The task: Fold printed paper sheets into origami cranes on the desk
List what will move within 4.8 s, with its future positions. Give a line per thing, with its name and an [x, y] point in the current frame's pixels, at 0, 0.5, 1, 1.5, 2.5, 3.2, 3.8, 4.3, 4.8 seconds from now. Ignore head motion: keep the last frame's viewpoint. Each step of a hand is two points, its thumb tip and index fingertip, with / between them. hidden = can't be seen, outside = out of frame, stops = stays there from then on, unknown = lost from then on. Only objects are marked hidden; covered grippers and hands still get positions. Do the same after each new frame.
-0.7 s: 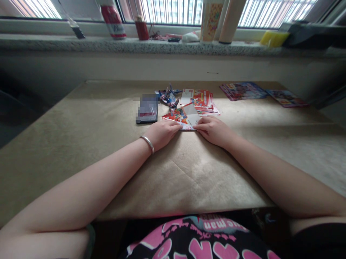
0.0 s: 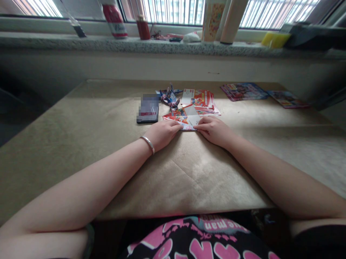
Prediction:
left hand: [178, 130]/[182, 128] [184, 137]/[185, 127] [188, 140]/[188, 127] [188, 140]/[192, 127] [190, 140]/[193, 128] [189, 141]/[192, 127] [189, 141]/[193, 128] [190, 141]/[192, 127] [190, 144]/[194, 130]
right hand: [197, 129]/[192, 130] [197, 130]/[193, 131] [197, 129]/[193, 130] [205, 130]/[200, 130] [209, 129]/[200, 131] [213, 129]/[206, 133] [217, 129]/[212, 134] [203, 130]/[196, 131] [203, 130]/[197, 134]

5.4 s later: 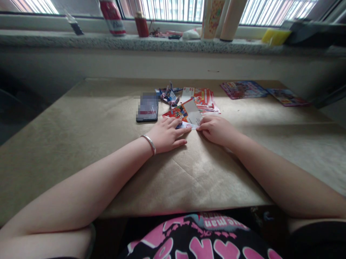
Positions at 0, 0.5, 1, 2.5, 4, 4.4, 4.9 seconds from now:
partly folded printed paper sheet: [187, 116] [186, 117] [185, 117] [190, 121] [195, 121] [193, 121] [191, 121]
left hand: [187, 142]/[191, 129] [179, 137]/[177, 133] [171, 135]/[163, 139] [186, 128]/[183, 128] [182, 123]/[181, 125] [187, 125]/[183, 126] [185, 129]/[183, 131]
right hand: [202, 129]/[197, 132] [203, 129]/[197, 132] [202, 129]/[198, 133] [199, 131]/[198, 131] [220, 117]/[218, 117] [198, 129]/[199, 131] [192, 133]/[194, 135]

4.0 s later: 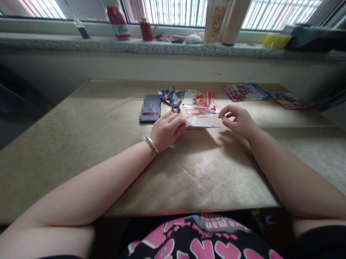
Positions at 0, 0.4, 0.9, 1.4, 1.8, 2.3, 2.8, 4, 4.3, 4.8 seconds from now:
partly folded printed paper sheet: [198, 122] [196, 122] [194, 123] [196, 124] [196, 124] [196, 124] [196, 123] [196, 128] stops
left hand: [186, 125]/[185, 126] [190, 127]/[187, 128] [188, 131]/[186, 132] [181, 127]/[181, 129] [183, 131]/[185, 131] [183, 130]/[183, 129] [185, 132]/[190, 129] [183, 130]/[184, 118] [190, 137]/[190, 128] [187, 139]/[191, 127]
right hand: [223, 119]/[220, 119] [201, 131]/[202, 132] [195, 134]/[197, 137] [206, 133]/[208, 135] [202, 135]/[202, 136] [201, 136]/[202, 138] [201, 135]/[201, 137] [211, 125]/[208, 126] [207, 130]/[206, 131] [209, 132]/[205, 133]

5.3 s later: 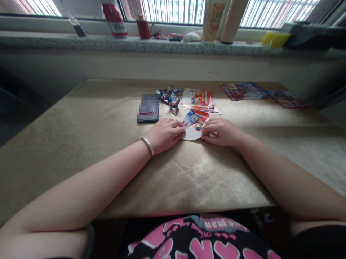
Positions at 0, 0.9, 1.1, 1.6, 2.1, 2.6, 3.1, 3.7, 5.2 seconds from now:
partly folded printed paper sheet: [195, 126] [199, 126] [201, 127] [202, 127] [199, 127] [198, 128] [198, 128] [195, 129] [193, 129]
left hand: [183, 134]/[185, 133] [183, 139]/[189, 130] [185, 141]/[193, 134] [186, 141]/[195, 134] [187, 140]/[192, 134] [186, 140]/[189, 133] [186, 140]/[189, 134] [186, 139]/[190, 133] [183, 137]/[189, 133]
right hand: [204, 137]/[205, 139] [204, 128]/[206, 131] [207, 127]/[208, 131] [207, 125]/[209, 126] [198, 129]/[202, 131] [199, 129]/[202, 130] [199, 129]/[203, 130] [194, 128]/[198, 130] [192, 129]/[196, 130]

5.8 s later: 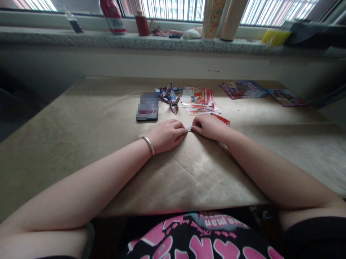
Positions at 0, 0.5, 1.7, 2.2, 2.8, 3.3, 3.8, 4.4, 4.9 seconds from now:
partly folded printed paper sheet: [192, 127] [192, 128] [195, 125] [197, 125] [199, 125] [200, 124] [198, 120] [194, 121] [196, 117]
right hand: [191, 128]/[194, 129] [192, 128]/[195, 129] [198, 126]/[198, 126] [200, 126]/[201, 127] [204, 126]/[205, 128] [209, 126]/[205, 127] [194, 131]/[189, 131] [196, 131]/[190, 132] [199, 128]/[194, 132]

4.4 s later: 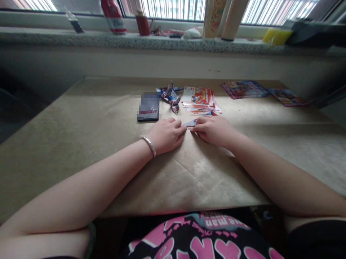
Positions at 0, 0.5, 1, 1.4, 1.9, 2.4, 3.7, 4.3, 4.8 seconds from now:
partly folded printed paper sheet: [195, 121] [197, 117] [202, 120] [203, 120] [199, 116] [199, 117] [199, 115] [198, 116] [201, 119]
left hand: [184, 135]/[184, 131] [185, 135]/[185, 133] [184, 135]/[186, 133] [184, 136]/[185, 133] [187, 138]/[192, 129] [183, 137]/[185, 133] stops
right hand: [197, 131]/[192, 132] [200, 128]/[195, 132] [220, 126]/[213, 129] [228, 126]/[221, 130] [199, 131]/[194, 130] [199, 129]/[193, 131] [194, 131]/[187, 131] [201, 130]/[193, 131] [215, 125]/[206, 130]

